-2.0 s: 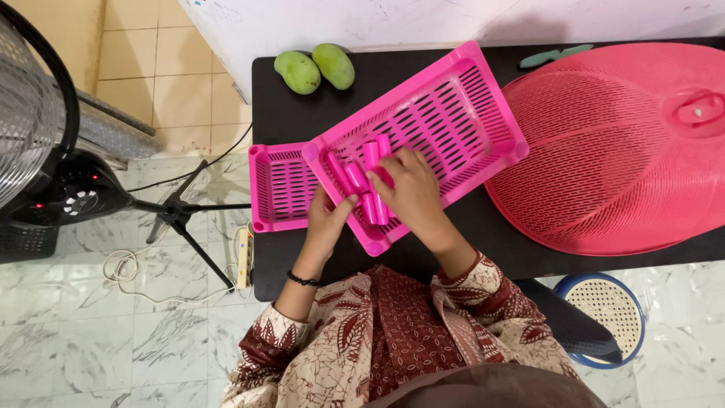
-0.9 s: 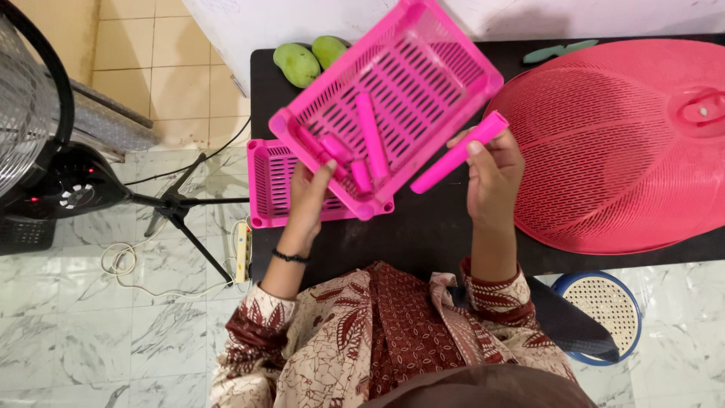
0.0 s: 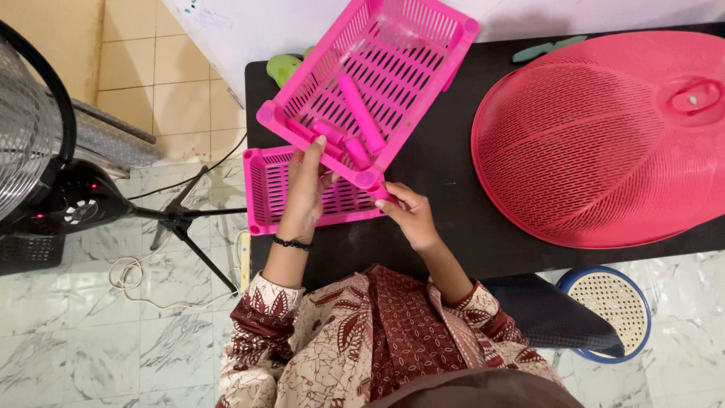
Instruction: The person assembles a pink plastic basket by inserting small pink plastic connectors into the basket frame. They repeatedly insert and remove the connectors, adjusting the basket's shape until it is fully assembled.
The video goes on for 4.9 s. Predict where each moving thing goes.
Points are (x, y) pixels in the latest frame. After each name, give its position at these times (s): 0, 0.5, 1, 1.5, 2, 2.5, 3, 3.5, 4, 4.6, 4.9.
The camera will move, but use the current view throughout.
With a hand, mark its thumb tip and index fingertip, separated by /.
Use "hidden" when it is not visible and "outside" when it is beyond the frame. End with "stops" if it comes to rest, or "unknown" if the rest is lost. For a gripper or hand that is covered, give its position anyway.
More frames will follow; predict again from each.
pink basket tray with legs: (369, 84) (376, 87) (381, 91) (360, 79) (322, 87) (288, 103) (293, 97) (321, 86) (340, 88) (347, 90) (351, 89)
long pink plastic leg: (381, 194) (378, 194) (379, 199) (348, 197) (348, 197) (353, 188) (359, 178) (366, 187) (371, 191) (377, 189) (381, 190)
left hand: (320, 140)/(326, 141) (326, 141)/(333, 145) (333, 150)/(338, 148) (331, 152)/(329, 145) (299, 159)/(294, 154) (275, 176)/(272, 172) (274, 171)/(274, 167) (292, 157)/(299, 155) (305, 155)/(313, 156) (314, 159)/(323, 159) (318, 162)/(326, 159)
right hand: (379, 205)/(375, 185) (375, 205)/(374, 184) (375, 204)/(375, 185) (402, 183)/(390, 156) (370, 188)/(371, 178) (348, 205)/(356, 190) (362, 179)/(366, 172) (365, 197)/(359, 184) (369, 197)/(363, 184) (373, 194)/(378, 179) (376, 196)/(372, 171)

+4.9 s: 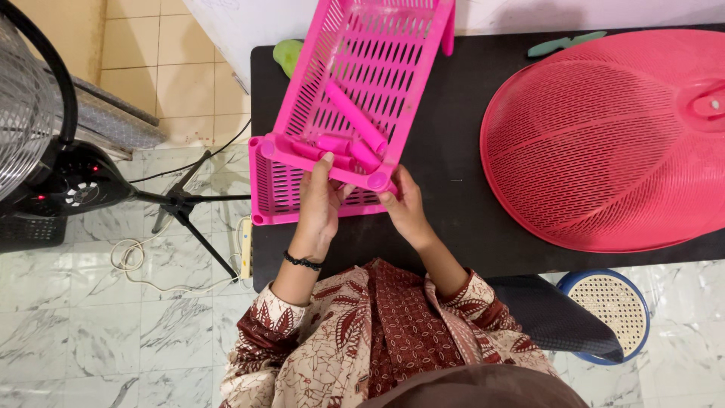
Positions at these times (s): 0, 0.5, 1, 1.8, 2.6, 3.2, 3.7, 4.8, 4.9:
pink basket tray with legs: (362, 82) (363, 85) (378, 93) (376, 91) (371, 88) (352, 89) (356, 87) (354, 118) (352, 122)
long pink plastic leg: (389, 189) (384, 197) (388, 200) (404, 187) (394, 198) (384, 186) (386, 193) hidden hidden
left hand: (325, 156)/(333, 153) (328, 160)/(330, 155) (347, 161)/(341, 151) (366, 149)/(351, 139) (342, 157)/(341, 145) (326, 149)/(336, 149) (325, 148)/(335, 151) (281, 176)/(292, 156) (279, 179)/(293, 162)
right hand: (383, 194)/(380, 167) (389, 190)/(377, 154) (395, 178)/(378, 180) (428, 158)/(389, 168) (433, 164)/(396, 155) (377, 188)/(386, 168) (392, 181)/(383, 178) (470, 144)/(489, 125) (459, 144)/(471, 131)

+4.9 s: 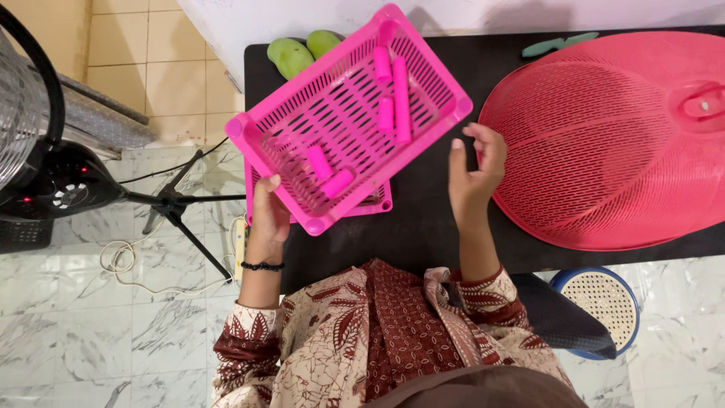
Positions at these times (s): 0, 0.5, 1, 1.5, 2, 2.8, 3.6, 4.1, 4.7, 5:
pink basket tray with legs: (350, 120) (366, 142) (371, 140) (371, 110) (381, 117) (383, 123) (378, 125) (413, 103) (437, 97) (433, 102)
long pink plastic leg: (401, 100) (416, 117) (429, 115) (397, 150) (401, 176) (397, 189) (398, 200) (251, 196) (307, 178) (313, 173)
left hand: (275, 178)/(289, 160) (294, 190)/(304, 169) (302, 187)/(312, 168) (317, 175)/(321, 156) (334, 181)/(333, 163) (331, 173)/(302, 149) (379, 210)/(381, 195) (254, 209)/(242, 193) (314, 190)/(308, 163) (324, 180)/(314, 154)
right hand: (458, 144)/(469, 130) (413, 151)/(429, 133) (442, 135)/(459, 118) (433, 166)/(425, 159) (430, 169)/(423, 168) (416, 164)/(416, 182) (407, 175)/(402, 180) (451, 139)/(438, 142) (482, 132)/(471, 120) (476, 139)/(465, 126)

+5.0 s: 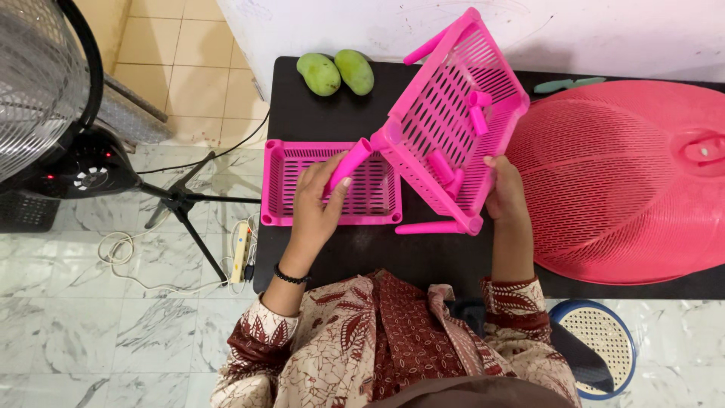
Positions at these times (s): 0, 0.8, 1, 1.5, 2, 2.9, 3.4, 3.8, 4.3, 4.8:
pink basket tray with legs: (451, 121) (441, 135) (438, 131) (439, 128) (441, 130) (443, 131) (439, 131) (437, 132) (439, 134) (458, 135)
long pink plastic leg: (348, 165) (355, 183) (356, 196) (358, 237) (358, 237) (373, 213) (337, 189) (341, 181) (348, 177) (391, 133)
left hand: (349, 178)/(343, 153) (355, 185)/(356, 171) (335, 166)/(355, 171) (353, 177)/(325, 170) (359, 230)/(342, 206) (355, 209)/(353, 207) (328, 171)/(335, 164) (337, 173)/(354, 173) (332, 175)/(357, 182) (370, 169)/(375, 136)
right hand: (489, 159)/(478, 147) (483, 167)/(470, 165) (477, 169)/(467, 168) (478, 165)/(471, 171) (476, 164)/(474, 173) (479, 170)/(472, 174) (476, 167)/(471, 174) (476, 170)/(469, 174) (476, 171)/(467, 171) (495, 175)/(483, 173)

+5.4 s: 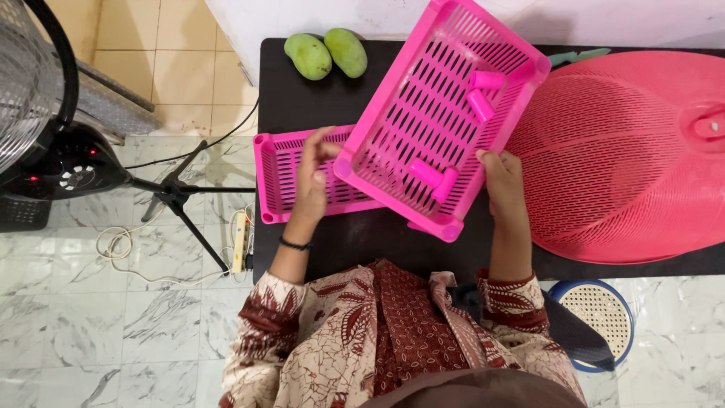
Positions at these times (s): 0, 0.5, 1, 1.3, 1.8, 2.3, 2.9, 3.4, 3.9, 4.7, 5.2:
pink basket tray with legs: (443, 118) (397, 98) (339, 100) (310, 118) (322, 146) (325, 148) (325, 152) (325, 155) (326, 154) (353, 130) (368, 125)
pink basket base tray: (310, 175) (310, 175) (310, 175) (310, 175) (310, 175) (310, 175) (310, 175) (310, 175) (332, 159) (348, 148) (337, 179)
left hand: (320, 171)/(332, 125) (335, 180)/(300, 152) (268, 178)/(241, 148) (239, 183)/(219, 146) (247, 191)/(232, 156) (250, 193)/(235, 158) (251, 196)/(237, 163) (250, 197)/(234, 164) (248, 194)/(234, 161) (261, 138)/(260, 104) (280, 105)/(291, 78)
right hand: (483, 153)/(471, 155) (408, 150)/(402, 151) (410, 171)/(399, 167) (433, 174)/(437, 156) (409, 197)/(408, 185) (409, 199)/(408, 187) (414, 145)/(411, 136) (405, 122)/(403, 113) (403, 133)/(395, 134) (432, 156)/(417, 152) (470, 163)/(438, 161)

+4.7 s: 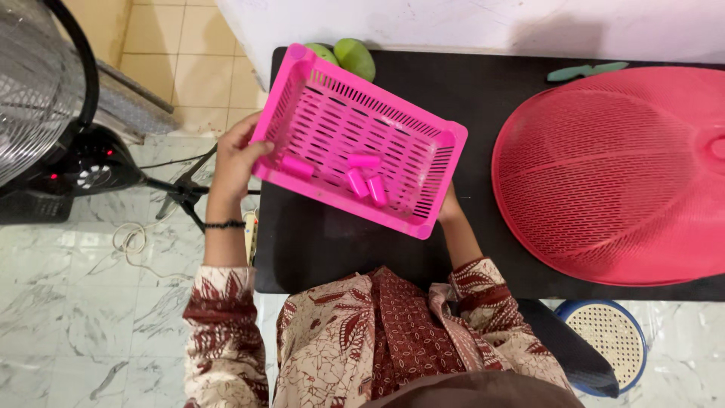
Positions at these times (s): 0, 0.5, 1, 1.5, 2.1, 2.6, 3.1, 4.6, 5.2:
pink basket tray with legs: (359, 142) (373, 137) (363, 141) (358, 131) (358, 125) (358, 127) (361, 112) (354, 127) (363, 115)
pink basket base tray: (353, 159) (342, 189) (342, 199) (342, 186) (340, 183) (342, 182) (342, 171) stops
left hand: (269, 148)/(269, 115) (289, 117)/(299, 91) (281, 121)/(286, 106) (283, 199)/(290, 204) (365, 218)/(368, 212) (373, 219)/(374, 212) (372, 215)/(369, 208) (366, 219)/(363, 210) (370, 213)/(366, 206)
right hand: (438, 168)/(424, 164) (474, 176)/(443, 174) (437, 174)/(424, 167) (429, 167)/(419, 160) (429, 160)/(417, 157) (433, 161)/(417, 157) (395, 212)/(393, 196) (423, 168)/(431, 160) (392, 216)/(393, 192)

